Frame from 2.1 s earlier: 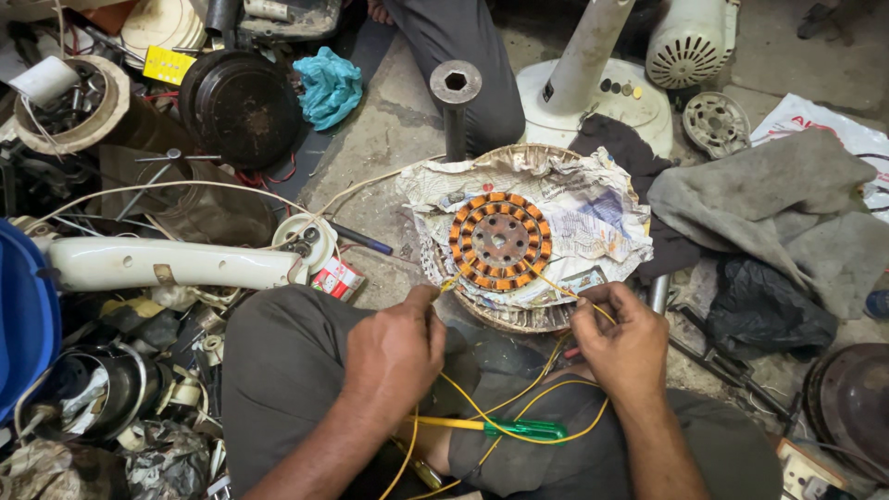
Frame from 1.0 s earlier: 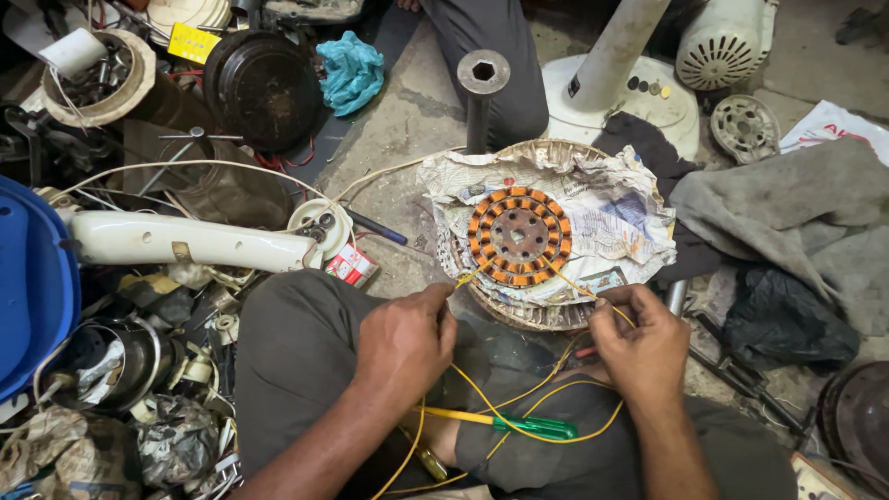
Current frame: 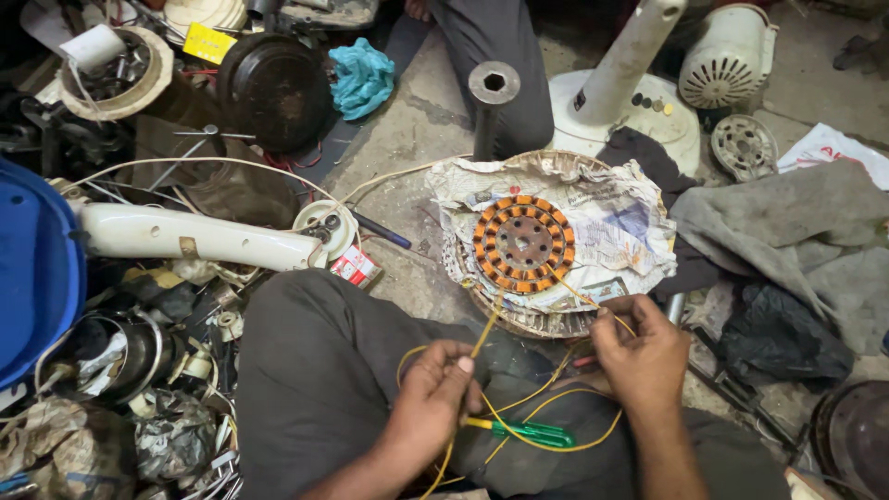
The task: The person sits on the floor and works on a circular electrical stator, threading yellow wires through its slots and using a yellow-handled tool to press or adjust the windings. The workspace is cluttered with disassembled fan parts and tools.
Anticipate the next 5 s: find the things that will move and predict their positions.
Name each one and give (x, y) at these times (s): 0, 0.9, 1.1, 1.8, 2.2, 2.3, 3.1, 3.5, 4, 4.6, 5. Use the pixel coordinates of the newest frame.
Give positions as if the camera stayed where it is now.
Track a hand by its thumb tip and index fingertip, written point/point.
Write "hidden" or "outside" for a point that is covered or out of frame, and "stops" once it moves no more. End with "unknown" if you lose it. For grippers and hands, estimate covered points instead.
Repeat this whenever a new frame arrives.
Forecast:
yellow test lead wire: (469, 361) (479, 338) (477, 338) (478, 341) (478, 341) (479, 341) (475, 336) (477, 337) (444, 321) (427, 340) (429, 334)
looped yellow test lead wire: (615, 318) (620, 318) (622, 320) (627, 321) (633, 320) (633, 320) (637, 319) (636, 319) (661, 314) (595, 366) (582, 368)
left hand: (471, 362)/(478, 357) (480, 336)/(487, 342) (477, 337)/(487, 342) (477, 338)/(486, 343) (477, 337)/(485, 344) (478, 337)/(485, 343) (473, 336)/(481, 341) (474, 335)/(484, 338) (445, 328)/(453, 323) (430, 345)/(427, 336) (431, 337)/(430, 325)
right hand: (602, 310)/(604, 309) (607, 311)/(610, 307) (610, 311)/(612, 309) (616, 313)/(619, 309) (620, 312)/(623, 308) (622, 313)/(624, 309) (623, 311)/(628, 308) (623, 311)/(628, 307) (656, 310)/(661, 303) (585, 362)/(587, 349) (574, 363)/(573, 350)

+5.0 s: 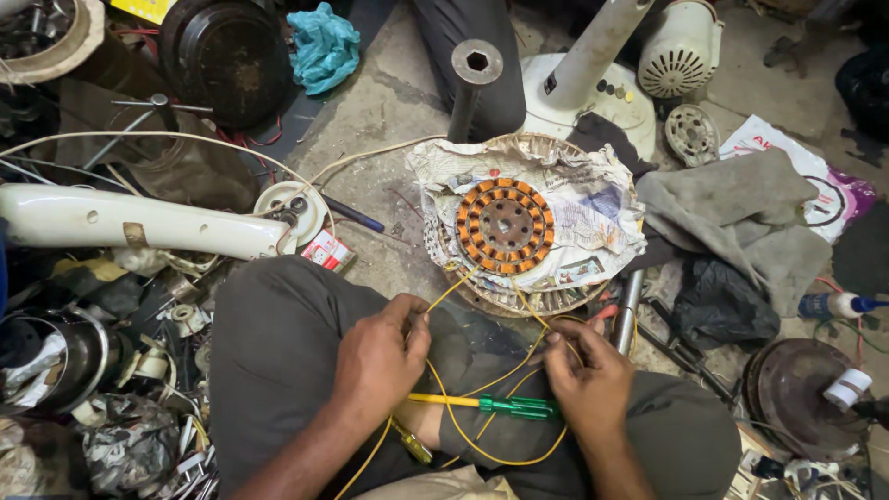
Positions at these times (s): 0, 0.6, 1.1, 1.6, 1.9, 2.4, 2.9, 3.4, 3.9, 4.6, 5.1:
yellow test lead wire: (421, 317) (426, 332) (407, 306) (360, 271) (361, 271) (364, 270) (364, 270) (366, 273) (369, 271) (441, 294) (407, 269)
looped yellow test lead wire: (564, 342) (546, 355) (424, 326) (390, 316) (387, 312) (389, 313) (389, 312) (390, 314) (393, 313) (475, 320) (637, 280)
left hand: (424, 320)/(421, 308) (429, 331)/(439, 326) (401, 296)/(417, 303) (357, 265)/(370, 274) (359, 265)/(370, 274) (363, 266)/(373, 276) (364, 267)/(375, 276) (366, 266)/(377, 276) (368, 265)/(381, 276) (439, 296)/(447, 299) (407, 272)/(407, 259)
right hand: (557, 338)/(555, 326) (545, 350)/(551, 340) (433, 338)/(433, 327) (498, 310)/(501, 256) (491, 313)/(490, 281) (511, 270)/(515, 263) (537, 279)/(545, 272) (460, 280)/(469, 249) (475, 285)/(475, 270) (474, 326)/(471, 319) (640, 281)/(634, 286)

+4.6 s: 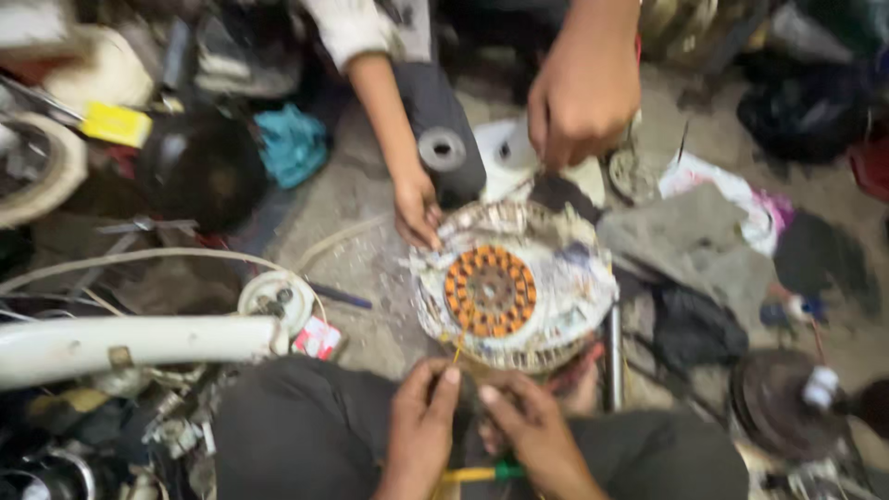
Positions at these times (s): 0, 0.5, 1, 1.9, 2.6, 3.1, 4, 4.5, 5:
yellow test lead wire: (453, 369) (419, 352) (429, 358) (426, 363) stops
looped yellow test lead wire: (488, 389) (627, 323) (601, 335) (604, 337) (594, 343) (597, 344) (600, 343) (603, 343) (613, 341)
left hand: (452, 372)/(459, 373) (420, 355)/(418, 342) (427, 362)/(428, 351) (423, 369)/(424, 359) stops
right hand: (488, 396)/(483, 388) (630, 324)/(626, 329) (587, 334)/(589, 331) (588, 339)/(590, 337) (577, 347)/(580, 345) (581, 349)/(583, 343) (584, 348)/(586, 343) (586, 347)/(588, 342) (597, 344)/(600, 340)

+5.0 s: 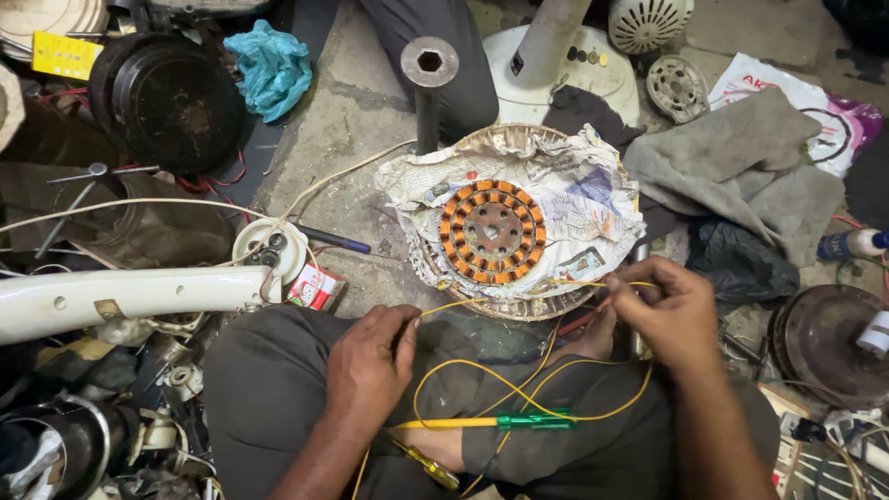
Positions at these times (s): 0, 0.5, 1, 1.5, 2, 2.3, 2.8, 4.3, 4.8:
yellow test lead wire: (415, 318) (418, 316) (418, 315) (420, 316) (419, 320) (416, 315) (418, 320) (427, 301) (412, 316)
looped yellow test lead wire: (632, 283) (617, 260) (626, 259) (616, 267) stops
right hand: (612, 286)/(617, 282) (595, 272)/(600, 269) (607, 268)/(611, 266) (596, 276)/(599, 274) stops

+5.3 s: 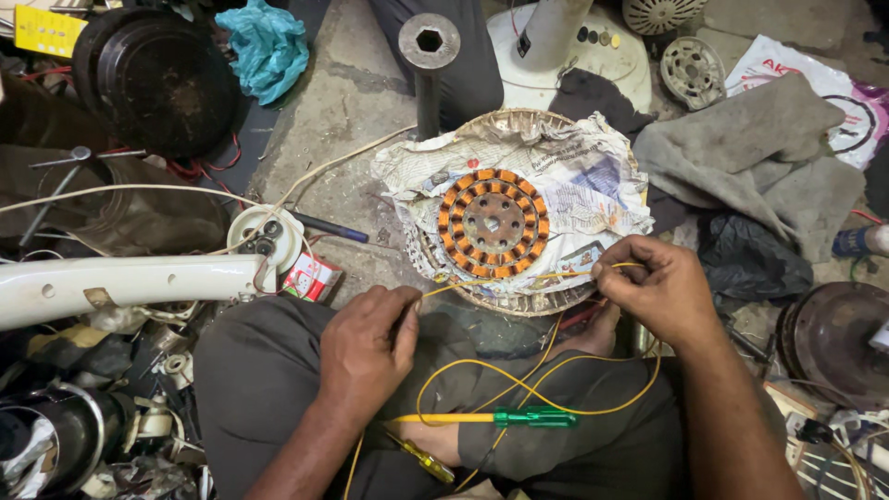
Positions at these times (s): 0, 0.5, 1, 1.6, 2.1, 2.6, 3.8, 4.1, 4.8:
yellow test lead wire: (418, 300) (411, 286) (427, 301) (426, 302) (425, 329) (413, 315) (372, 289) stops
looped yellow test lead wire: (618, 264) (618, 266) (609, 270) (623, 291) (561, 346) (424, 331) (400, 338) stops
left hand: (413, 313)/(414, 295) (405, 297)/(407, 282) (419, 312)/(421, 296) (421, 308)/(419, 296) (430, 330)/(437, 325) (405, 305)/(418, 306) (373, 286)/(380, 285) stops
right hand: (600, 274)/(601, 272) (599, 275)/(600, 273) (591, 274)/(595, 269) (608, 284)/(606, 280) (558, 342)/(555, 327) (426, 342)/(423, 333) (509, 277)/(507, 262) (515, 261)/(517, 247) (487, 297)/(473, 269)

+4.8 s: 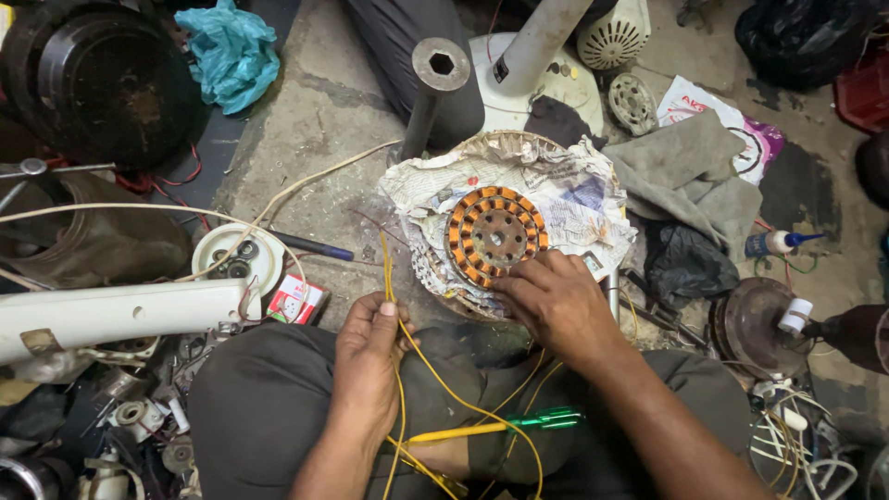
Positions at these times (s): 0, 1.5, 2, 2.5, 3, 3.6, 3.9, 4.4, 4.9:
yellow test lead wire: (389, 308) (440, 318) (436, 304) (435, 308) (449, 327) stops
looped yellow test lead wire: (421, 356) (628, 266) (633, 276) (627, 273) (620, 278) (587, 294) stops
left hand: (390, 305)/(395, 304) (437, 325)/(442, 314) (434, 312)/(436, 299) (434, 312)/(434, 301) (450, 332)/(446, 320) stops
right hand: (507, 308)/(493, 282) (623, 265)/(622, 261) (619, 269)/(618, 269) (617, 266)/(617, 268) (602, 275)/(606, 276) (570, 293)/(573, 292) stops

